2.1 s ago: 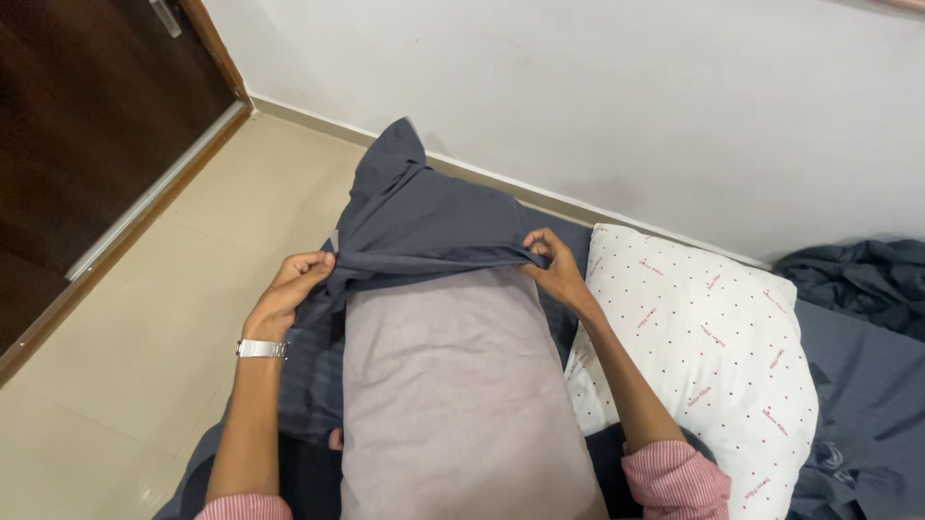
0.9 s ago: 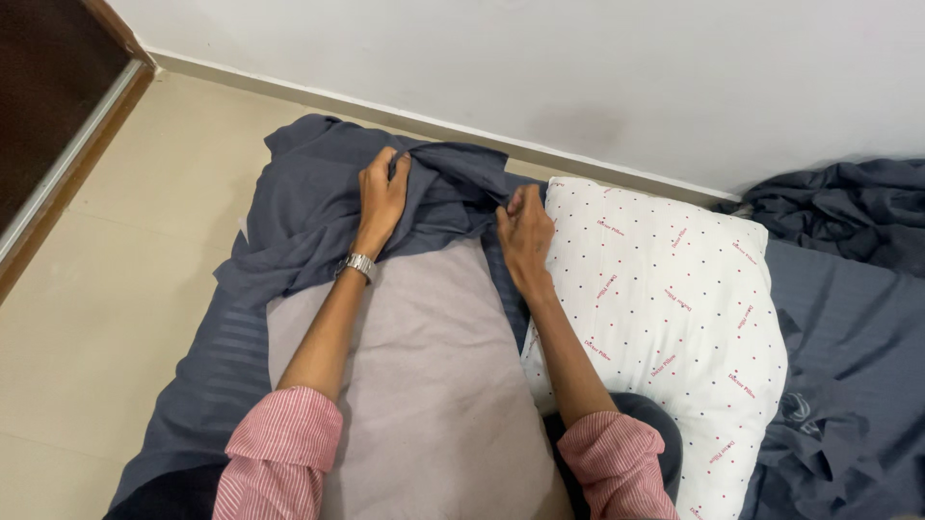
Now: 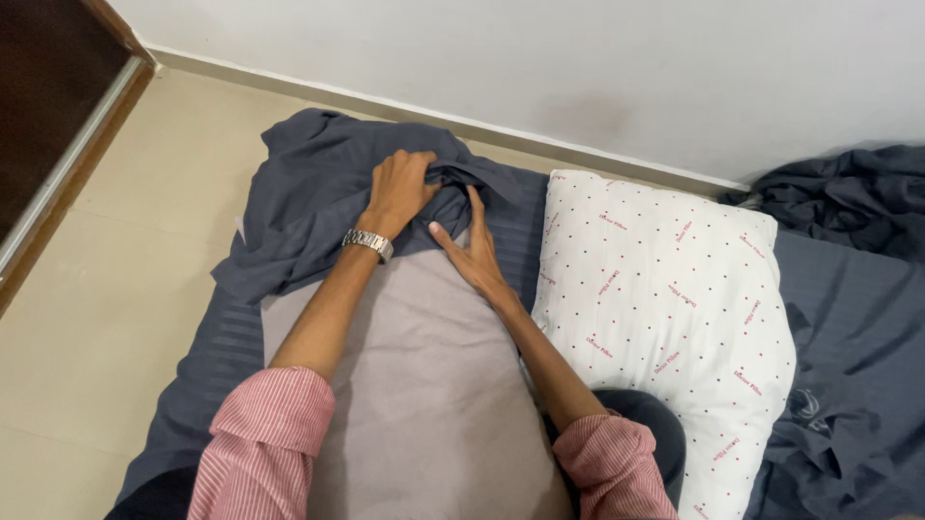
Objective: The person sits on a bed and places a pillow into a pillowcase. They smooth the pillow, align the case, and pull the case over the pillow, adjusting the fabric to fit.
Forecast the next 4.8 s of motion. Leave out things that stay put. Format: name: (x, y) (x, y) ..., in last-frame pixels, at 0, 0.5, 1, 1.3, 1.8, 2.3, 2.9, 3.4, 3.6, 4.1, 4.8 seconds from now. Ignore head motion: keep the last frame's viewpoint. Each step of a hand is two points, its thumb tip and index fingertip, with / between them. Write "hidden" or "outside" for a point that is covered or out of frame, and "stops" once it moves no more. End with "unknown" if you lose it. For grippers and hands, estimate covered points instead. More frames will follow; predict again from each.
dark blue-gray pillowcase: (347, 188) (350, 183) (361, 153) (375, 173) (381, 176) (387, 180) (397, 179) (407, 177) (398, 183) (397, 186) (394, 206)
light mauve-gray pillow: (416, 376) (415, 376) (427, 369) (446, 376) (452, 373) (448, 382) (451, 389) (441, 392) stops
left hand: (443, 185)/(431, 158) (342, 155)/(351, 159) (360, 85)/(344, 96) (454, 144)/(437, 142) (473, 181)/(473, 163) (469, 222)/(488, 196) (474, 242)/(488, 214) (333, 219)/(321, 187) (303, 232)/(285, 224) (317, 219)/(310, 187) (310, 270)/(307, 258)
right hand: (432, 228)/(472, 184) (417, 264)/(464, 204) (435, 299)/(465, 205) (456, 319)/(437, 236) (475, 237)/(520, 200) (470, 243)/(493, 215) (489, 243)/(516, 212) (502, 239)/(519, 235) (508, 247)/(515, 236) (504, 243)/(517, 236) (516, 247)/(532, 247)

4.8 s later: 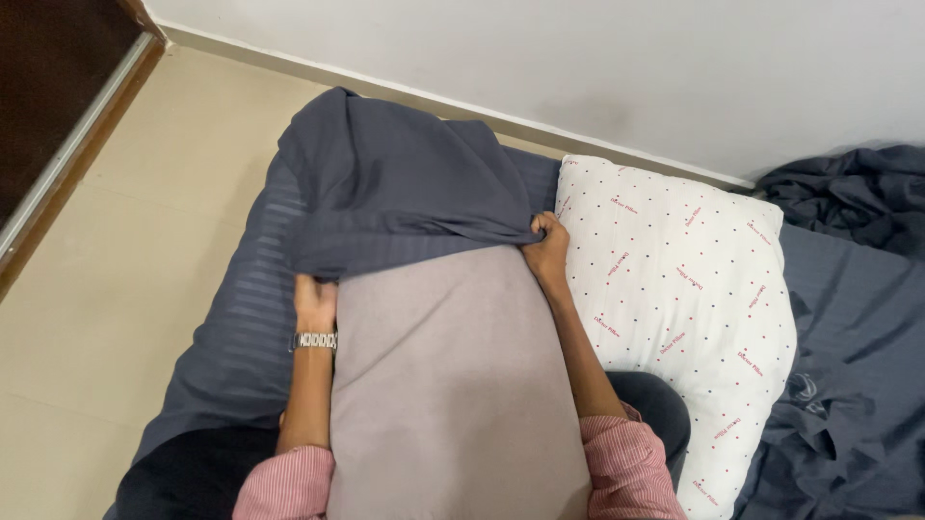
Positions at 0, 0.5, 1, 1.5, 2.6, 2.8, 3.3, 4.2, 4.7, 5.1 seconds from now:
dark blue-gray pillowcase: (405, 188) (409, 183) (406, 175) (413, 180) (409, 175) (407, 191) (395, 176) (386, 210) (354, 178) (383, 173)
left hand: (318, 247)/(315, 236) (322, 255)/(302, 244) (311, 205)/(300, 186) (333, 239)/(334, 244) (310, 252)/(312, 236) (336, 300)/(339, 289) (303, 253)/(293, 236) (254, 268)/(229, 259) (251, 231)/(209, 204) (495, 291)/(490, 278)
right hand: (523, 236)/(538, 236) (522, 235)/(538, 239) (528, 238)/(535, 238) (529, 231)/(535, 239) (546, 215)/(535, 212) (552, 229)/(537, 232) (540, 217)/(533, 208) (547, 270)/(544, 250) (509, 218)/(513, 190) (537, 226)/(538, 209)

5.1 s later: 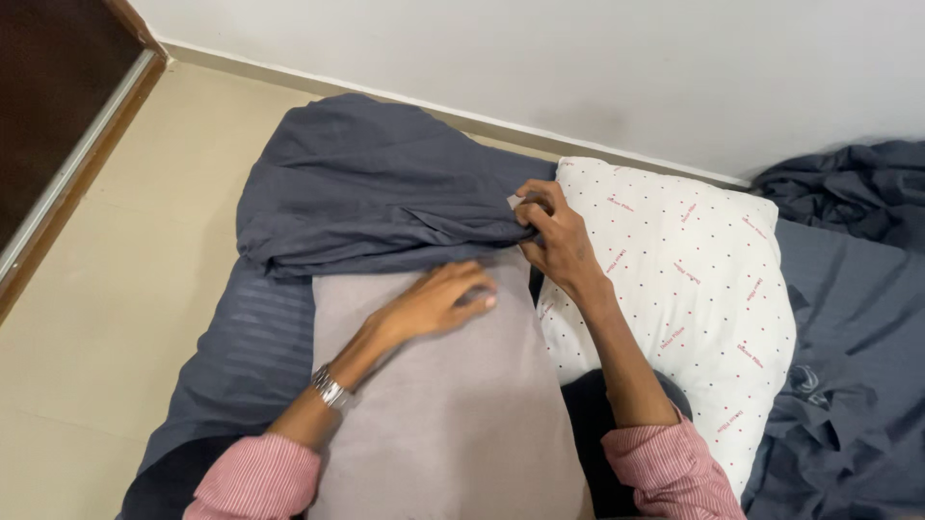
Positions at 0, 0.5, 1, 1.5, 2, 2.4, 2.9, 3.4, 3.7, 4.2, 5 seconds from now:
dark blue-gray pillowcase: (376, 191) (396, 188) (393, 189) (384, 185) (391, 184) (386, 185) (397, 192) (387, 186) (393, 184) (381, 191) (388, 185)
light mauve-gray pillow: (441, 383) (445, 373) (459, 386) (442, 382) (444, 383) (447, 381) (458, 406) (450, 385) (445, 378) stops
left hand: (489, 304)/(484, 291) (508, 248)/(496, 235) (515, 292)/(499, 270) (499, 266)/(480, 240) (498, 268)/(478, 244) (505, 266)/(482, 255) (499, 341)/(466, 308) (500, 269)/(489, 262) (497, 262)/(485, 254) (474, 258)/(458, 250) (299, 250)/(283, 236)
right hand: (529, 238)/(529, 223) (533, 229)/(511, 210) (534, 235)/(510, 216) (523, 260)/(507, 241) (504, 276)/(487, 251) (523, 245)/(530, 229) (509, 255)/(508, 249) (512, 252)/(493, 239) (511, 272)/(493, 257) (494, 284)/(507, 246) (490, 287)/(489, 258)

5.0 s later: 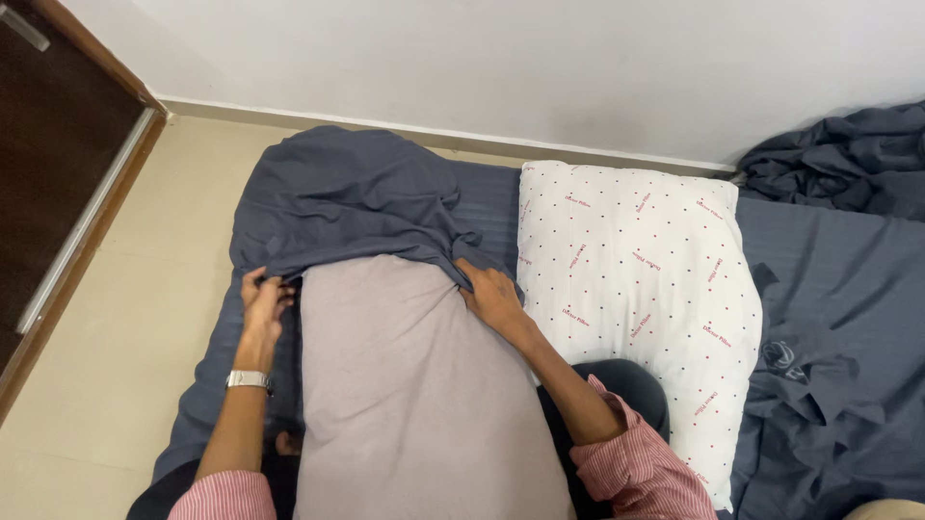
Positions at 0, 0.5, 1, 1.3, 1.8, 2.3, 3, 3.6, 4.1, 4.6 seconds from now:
dark blue-gray pillowcase: (354, 202) (348, 204) (334, 198) (338, 202) (330, 204) (330, 212) (331, 226) (327, 229) (326, 245) (322, 257)
light mauve-gray pillow: (419, 387) (412, 385) (395, 383) (395, 383) (385, 389) (378, 422) stops
left hand: (280, 275)/(264, 263) (275, 285)/(297, 278) (285, 291)/(304, 283) (288, 286)/(301, 280) (272, 294)/(265, 286) (250, 295)/(237, 273) (264, 308)/(259, 340) (275, 352)/(279, 341) (292, 339)/(286, 313) (257, 359)/(264, 363)
right hand: (461, 289)/(457, 262) (442, 267)/(462, 258) (439, 274)/(455, 258) (445, 278)/(457, 259) (450, 279)/(457, 260) (444, 282)/(443, 267) (438, 295)/(434, 271) (458, 314)/(464, 298) (444, 319)/(449, 320) (431, 304)/(462, 265)

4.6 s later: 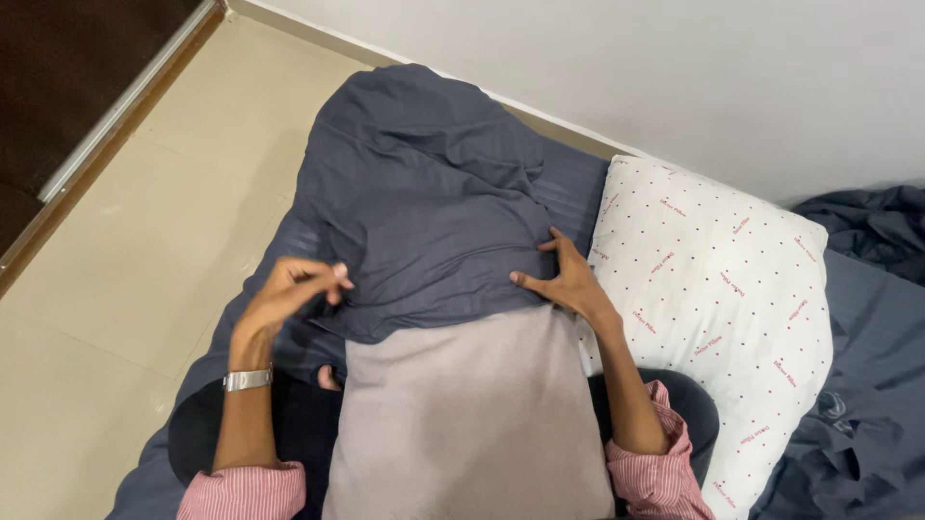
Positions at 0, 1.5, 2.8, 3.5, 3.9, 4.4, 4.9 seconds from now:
dark blue-gray pillowcase: (426, 202) (445, 186) (398, 152) (399, 158) (402, 159) (397, 155) (419, 155)
light mauve-gray pillow: (465, 378) (470, 372) (440, 380) (437, 370) (448, 368) stops
left hand: (353, 284)/(351, 290) (372, 247)/(351, 241) (403, 254)/(386, 222) (369, 238)/(364, 234) (368, 258)/(359, 257) (362, 263)/(318, 245) (371, 239)/(347, 241)
right hand: (516, 273)/(547, 244) (555, 236)/(545, 243) (497, 266)/(527, 265) (499, 318)/(496, 307) (495, 265)/(513, 242) (482, 240)/(494, 230) (521, 248)/(530, 245)

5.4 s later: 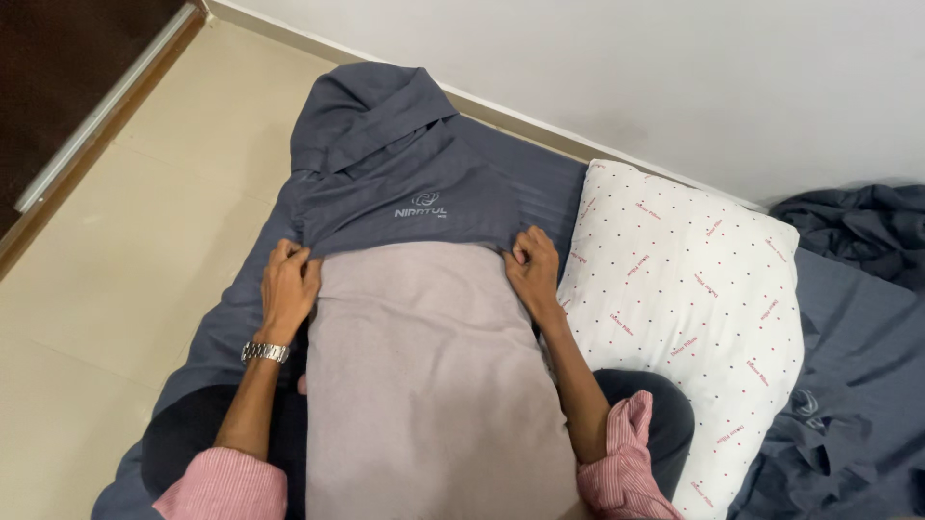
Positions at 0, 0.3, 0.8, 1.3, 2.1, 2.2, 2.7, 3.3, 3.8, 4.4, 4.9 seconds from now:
dark blue-gray pillowcase: (397, 166) (393, 168) (394, 168) (394, 164) (396, 176) (395, 174) (402, 176) (396, 173) (404, 171) (362, 169) (389, 187)
left hand: (315, 257)/(305, 256) (293, 266)/(283, 258) (302, 279)/(310, 271) (355, 281)/(326, 275) (288, 285)/(284, 276) (293, 289)/(289, 280) (306, 306)/(292, 301) (324, 290)/(316, 254) (373, 175)/(359, 148) (226, 127)/(227, 130) (358, 101)/(328, 63)
right hand: (512, 254)/(524, 259) (510, 258)/(528, 259) (516, 255)/(521, 247) (509, 248)/(514, 241) (526, 257)/(530, 248) (529, 256)/(530, 241) (553, 259)/(545, 241) (517, 254)/(516, 225) (480, 255)/(479, 242) stops

